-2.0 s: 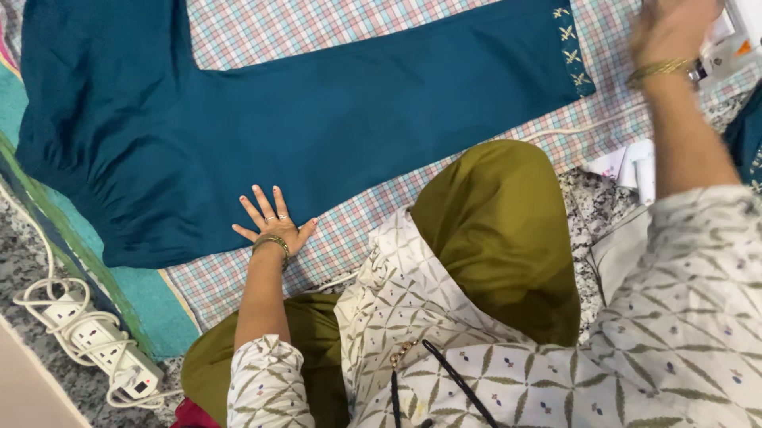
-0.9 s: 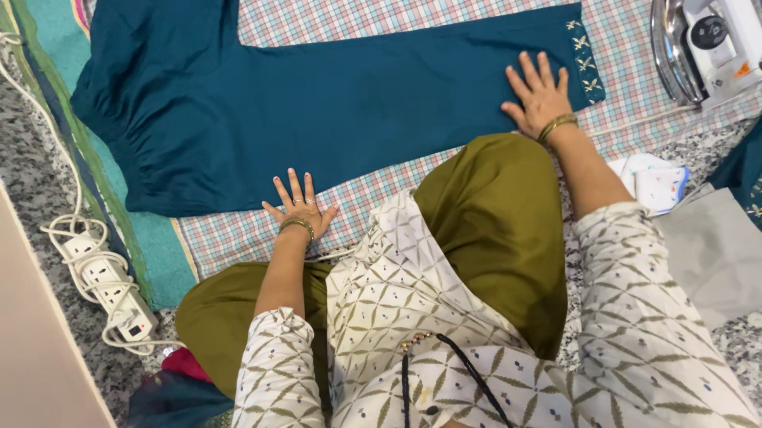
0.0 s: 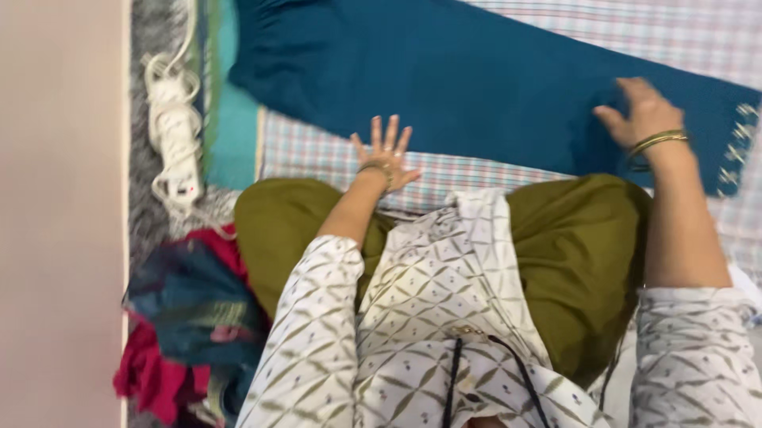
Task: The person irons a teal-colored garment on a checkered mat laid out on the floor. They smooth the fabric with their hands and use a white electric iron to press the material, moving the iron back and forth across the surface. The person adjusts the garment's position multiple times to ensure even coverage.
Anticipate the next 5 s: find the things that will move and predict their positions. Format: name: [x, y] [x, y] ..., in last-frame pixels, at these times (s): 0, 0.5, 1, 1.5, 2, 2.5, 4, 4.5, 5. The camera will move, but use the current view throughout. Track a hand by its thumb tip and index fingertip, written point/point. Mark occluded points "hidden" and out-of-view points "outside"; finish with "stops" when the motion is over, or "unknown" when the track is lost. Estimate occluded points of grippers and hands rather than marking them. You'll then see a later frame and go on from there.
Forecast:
teal trousers with embroidered cuffs: [441, 65] [441, 65] [441, 65] [441, 65] [397, 38] [410, 28] [394, 38] [390, 40] [387, 44]
left hand: [421, 171]/[407, 125] [417, 162]/[406, 108] [398, 84]/[387, 64] [253, 36]/[213, 26] [226, 71]/[221, 83] outside/[209, 10] [229, 74]/[218, 87] outside [211, 10]/[185, 1]
right hand: [595, 115]/[619, 84] [428, 125]/[434, 88] [429, 119]/[433, 89] [424, 120]/[428, 89] [421, 117]/[425, 85] [422, 120]/[427, 90] [418, 126]/[424, 95] [415, 128]/[421, 97] [414, 132]/[419, 102]

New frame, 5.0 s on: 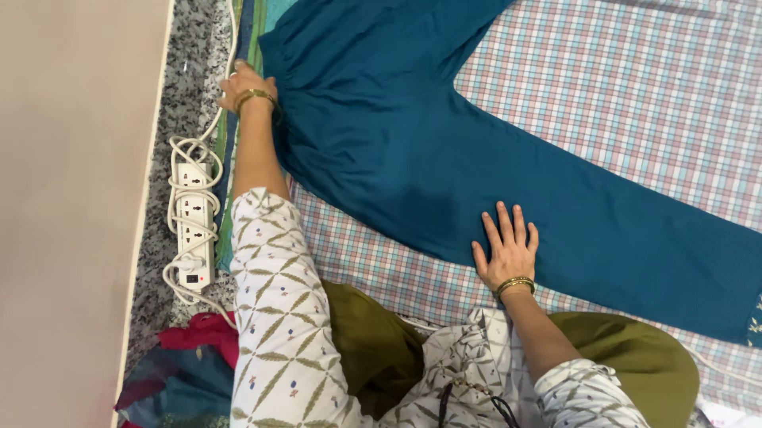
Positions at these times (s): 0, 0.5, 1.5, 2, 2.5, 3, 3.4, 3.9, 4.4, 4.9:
teal trousers with embroidered cuffs: [450, 143] [455, 155] [427, 200] [479, 271] [421, 329] [382, 347] [387, 321] [386, 344] [420, 374] [430, 374]
left hand: [271, 80]/[244, 66] [358, 220]/[378, 190] [276, 220]/[271, 193] [260, 215]/[257, 195] [194, 294]/[221, 261] [150, 398]/[170, 355] [214, 388]/[213, 357] [391, 335]/[411, 298] [411, 402]/[435, 403] [412, 360]/[438, 359]
right hand: [475, 246]/[485, 215] [463, 265]/[486, 226] [690, 335]/[690, 318] unknown

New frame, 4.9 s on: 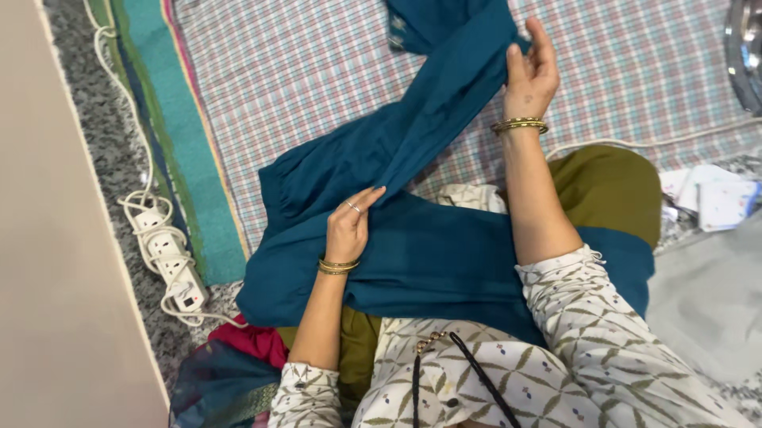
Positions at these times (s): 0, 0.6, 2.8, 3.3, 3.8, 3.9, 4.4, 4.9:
teal trousers with embroidered cuffs: [399, 214] [398, 211] [392, 219] [365, 181] [354, 166] [360, 173] [373, 143] [376, 150]
left hand: [364, 205]/[379, 189] [310, 190]/[306, 178] [285, 182]/[281, 173] [246, 151]/[247, 136] [307, 150]/[290, 125] [329, 157]/[313, 127] [344, 170]/[336, 158] [347, 177]/[331, 164]
right hand: [508, 48]/[531, 18] [514, 119]/[523, 79] unknown

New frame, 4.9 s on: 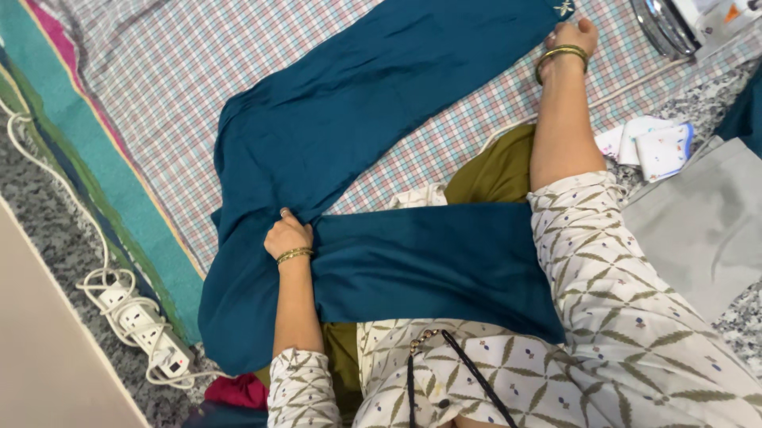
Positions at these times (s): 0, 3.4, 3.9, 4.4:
teal trousers with embroidered cuffs: [327, 190] [312, 169] stops
white and chrome electric iron: [688, 21] [710, 1] outside outside
left hand: [304, 224]/[285, 213] [325, 210]/[315, 186] [332, 203]/[320, 192] [336, 195]/[325, 201]
right hand: [562, 20]/[581, 11] outside outside outside

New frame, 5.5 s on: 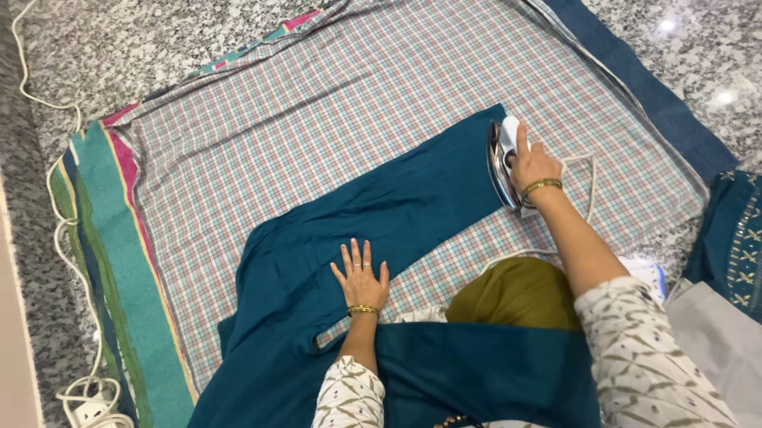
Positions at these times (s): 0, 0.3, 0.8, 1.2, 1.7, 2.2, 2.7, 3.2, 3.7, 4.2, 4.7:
white and chrome electric iron: [511, 162] [507, 154] [498, 127] [497, 158] [496, 147] [485, 127] [484, 173] [493, 128] [490, 170] [492, 148] [489, 149]
right hand: [510, 158]/[522, 123] [508, 149]/[521, 118] [499, 116]/[514, 84] [498, 153]/[510, 119] [499, 141]/[511, 107] [485, 116]/[500, 82] [488, 170]/[498, 134] [494, 116]/[510, 86] [495, 169]/[507, 133] [495, 138]/[508, 105] [489, 139]/[504, 106]

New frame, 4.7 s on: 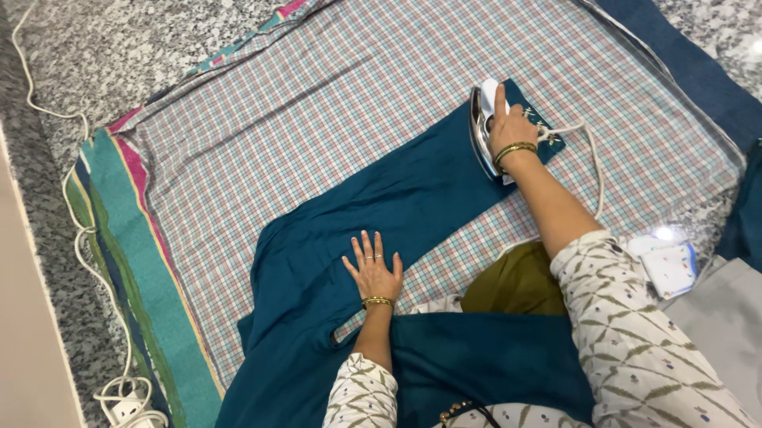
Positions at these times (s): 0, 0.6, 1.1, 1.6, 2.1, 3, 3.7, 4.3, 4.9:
white and chrome electric iron: [492, 131] [501, 128] [504, 147] [521, 172] [538, 185] [500, 202] [462, 215] [450, 225] [441, 227]
left hand: [396, 255]/[375, 232] [398, 256]/[378, 233] [400, 261]/[380, 237] [363, 323]/[344, 286] [333, 326]/[319, 295] [331, 346]/[308, 297] [338, 338]/[313, 294] [345, 323]/[338, 303] [350, 327]/[342, 315]
right hand: [491, 120]/[505, 83] [503, 118]/[514, 80] [509, 141]/[516, 100] [532, 171]/[534, 133] [564, 177]/[565, 174] [514, 206]/[489, 190] [451, 228]/[452, 205] [435, 237]/[441, 213] [426, 243]/[432, 220]

